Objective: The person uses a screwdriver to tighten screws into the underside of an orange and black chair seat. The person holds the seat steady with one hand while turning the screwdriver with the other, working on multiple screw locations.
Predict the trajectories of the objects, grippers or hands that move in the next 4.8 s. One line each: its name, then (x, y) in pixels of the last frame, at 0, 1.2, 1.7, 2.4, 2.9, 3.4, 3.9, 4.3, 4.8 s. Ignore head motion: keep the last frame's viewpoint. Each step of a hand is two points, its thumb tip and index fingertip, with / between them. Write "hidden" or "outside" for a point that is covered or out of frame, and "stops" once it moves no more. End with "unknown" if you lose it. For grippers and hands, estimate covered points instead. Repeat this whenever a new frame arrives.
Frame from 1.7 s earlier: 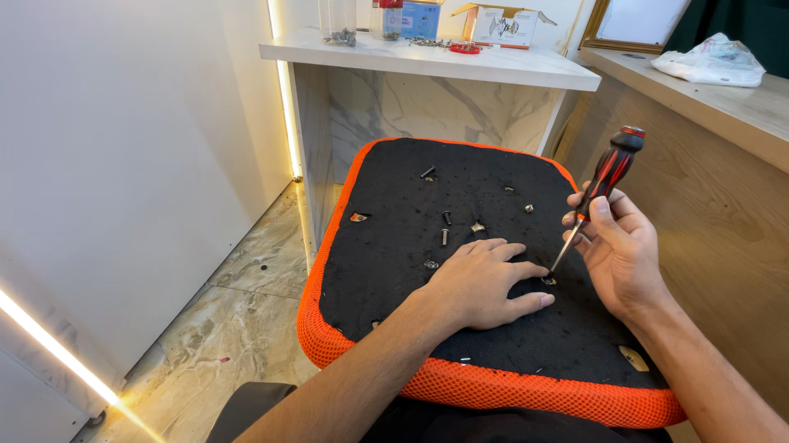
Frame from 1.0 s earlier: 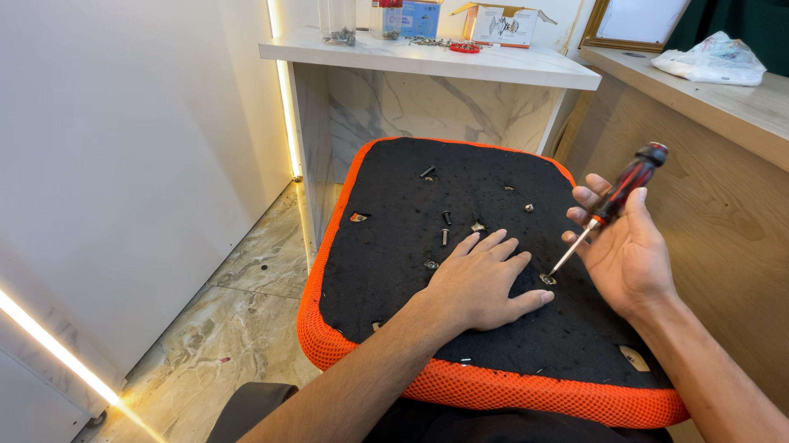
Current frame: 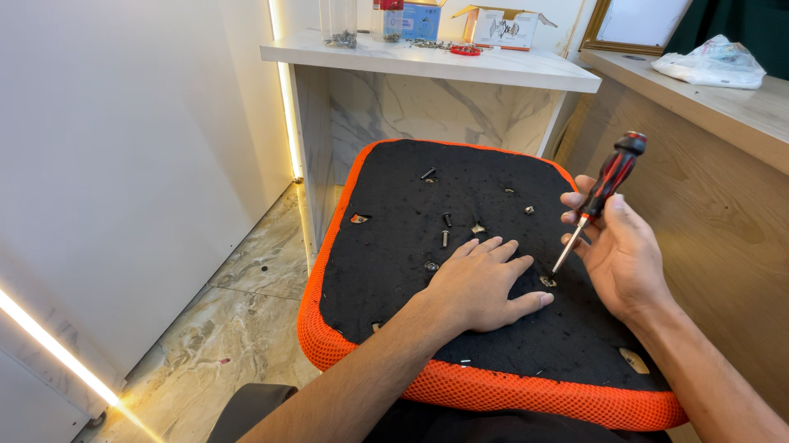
red and black screwdriver: (597, 202) (615, 214) (608, 212) (617, 214) (607, 203) (610, 205) (602, 206) (613, 210) (615, 207)
left hand: (547, 302)/(525, 262) (547, 302)/(527, 264) (547, 302)/(527, 264) (547, 303)/(544, 280) (548, 303)/(543, 279) (548, 302)/(539, 273) (548, 303)/(536, 271) (548, 303)/(537, 272) (546, 303)/(543, 281)
right hand: (618, 198)/(587, 187) (628, 195)/(598, 190) (631, 196)/(597, 195) (639, 197)/(616, 188) (624, 201)/(597, 179) (623, 198)/(589, 187) (623, 198)/(578, 189) (621, 198)/(590, 196) (620, 197)/(605, 194)

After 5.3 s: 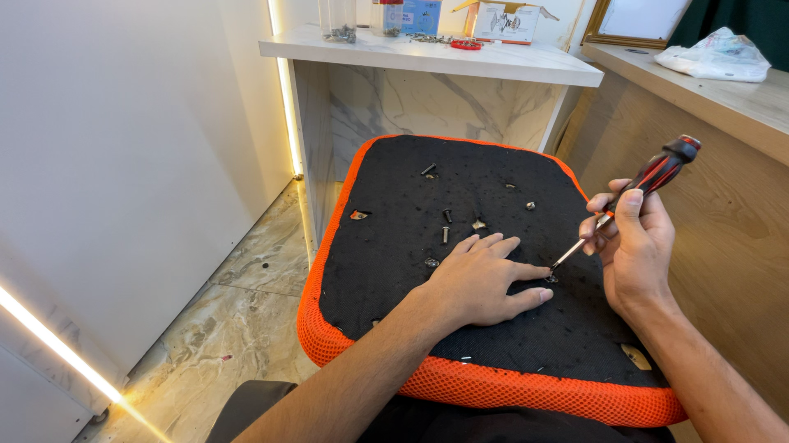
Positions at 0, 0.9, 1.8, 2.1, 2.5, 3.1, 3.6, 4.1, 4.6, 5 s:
red and black screwdriver: (624, 201) (620, 201) (621, 199) (618, 198) (614, 199) (621, 203) (616, 201) (669, 156) (606, 195) (598, 194)
right hand: (637, 190)/(615, 189) (625, 190)/(606, 185) (638, 190)/(609, 178) (619, 194)/(610, 178) (616, 195)/(605, 186) (617, 190)/(605, 188) (617, 188)/(608, 185) (598, 209)/(597, 179) (610, 194)/(597, 178) (609, 195)/(581, 172)

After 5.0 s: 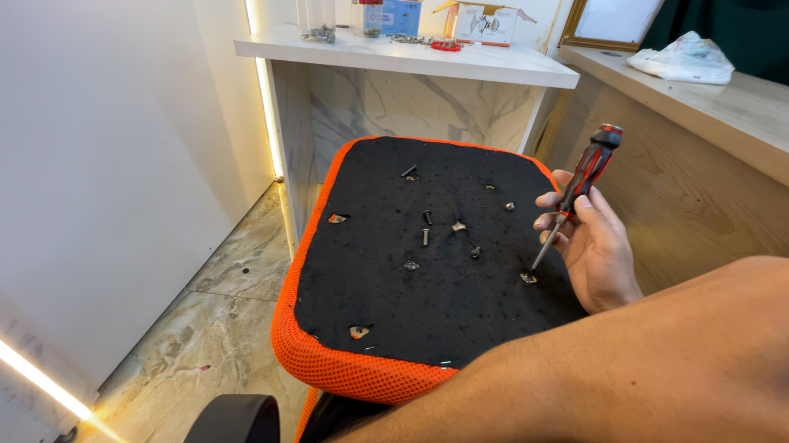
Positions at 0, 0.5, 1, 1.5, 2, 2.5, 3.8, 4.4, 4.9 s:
left hand: (703, 276)/(699, 284) (704, 282)/(685, 253) (523, 308)/(512, 272) (522, 308)/(521, 282) (522, 309)/(520, 280) (520, 309)/(518, 282) (523, 310)/(519, 283) (524, 310)/(510, 273) (499, 289)/(462, 238)
right hand: (586, 198)/(559, 175) (574, 197)/(567, 186) (576, 196)/(558, 193) (593, 188)/(562, 192) (596, 186)/(571, 184) (580, 197)/(551, 196) (617, 191)/(556, 182) (591, 194)/(560, 190) (599, 192)/(572, 187)

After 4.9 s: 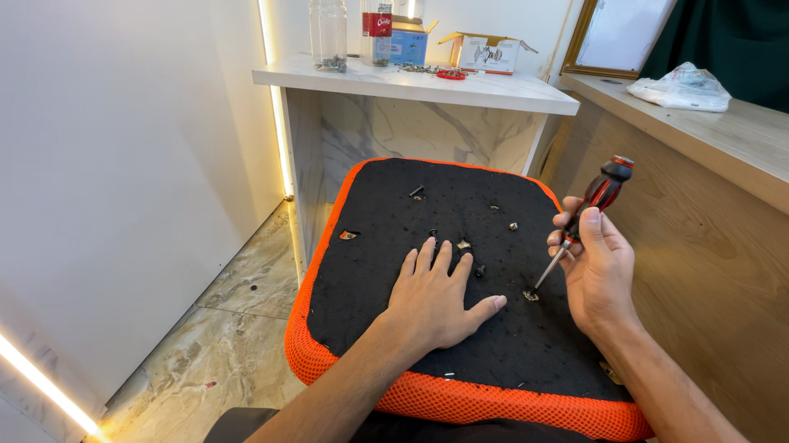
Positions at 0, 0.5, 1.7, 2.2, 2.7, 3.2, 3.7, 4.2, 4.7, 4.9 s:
right hand: (593, 209)/(569, 205) (583, 212)/(563, 208) (573, 219)/(574, 216) (579, 211)/(572, 213) (581, 212)/(577, 209) (587, 208)/(570, 206) (583, 207)/(570, 207) (571, 212)/(566, 207) (572, 212)/(568, 205) (602, 212)/(569, 200)

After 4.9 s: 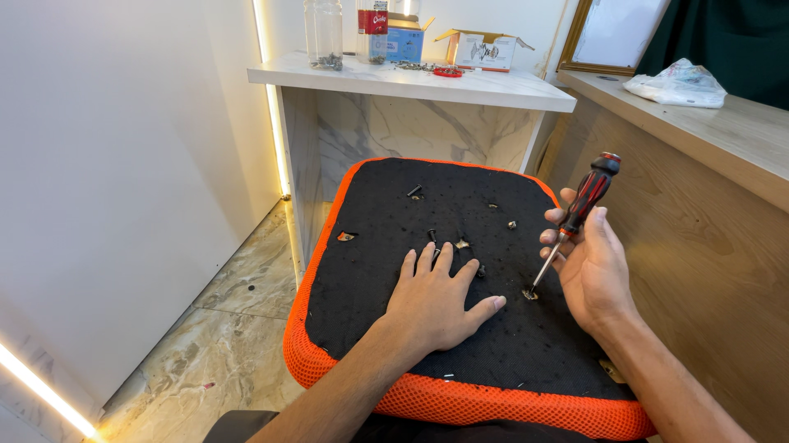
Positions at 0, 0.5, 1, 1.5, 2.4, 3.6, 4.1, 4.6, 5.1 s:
red and black screwdriver: (574, 219) (577, 218) (572, 215) (570, 213) (578, 216) (591, 224) (587, 219) (599, 226) (587, 223)
right hand: (600, 211)/(567, 199) (599, 207)/(561, 204) (592, 206)/(556, 205) (582, 206)/(556, 201) (590, 205)/(561, 203) (587, 210)/(573, 205) (603, 205)/(565, 205) (613, 205)/(587, 202) (605, 207)/(572, 203)

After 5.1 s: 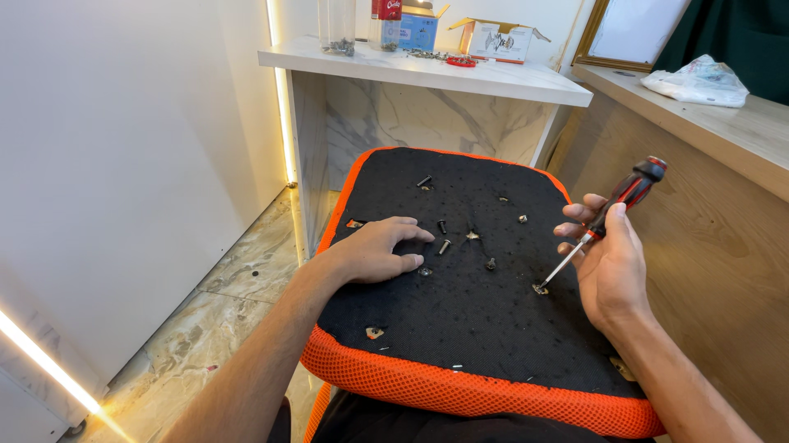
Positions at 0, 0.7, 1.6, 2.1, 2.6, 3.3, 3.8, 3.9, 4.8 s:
red and black screwdriver: (603, 220) (589, 210) (597, 217) (587, 211) (589, 211) (596, 212) (613, 222) (607, 224) (625, 240)
left hand: (423, 263)/(431, 238) (430, 266)/(429, 242) (428, 266)/(433, 244) (438, 266)/(435, 242) stops
right hand: (623, 205)/(589, 200) (604, 204)/(579, 198) (625, 204)/(585, 195) (602, 205)/(573, 200) (605, 204)/(574, 201) (615, 200)/(591, 200) (599, 206)/(589, 210) (599, 208)/(584, 213) (622, 220)/(617, 227)

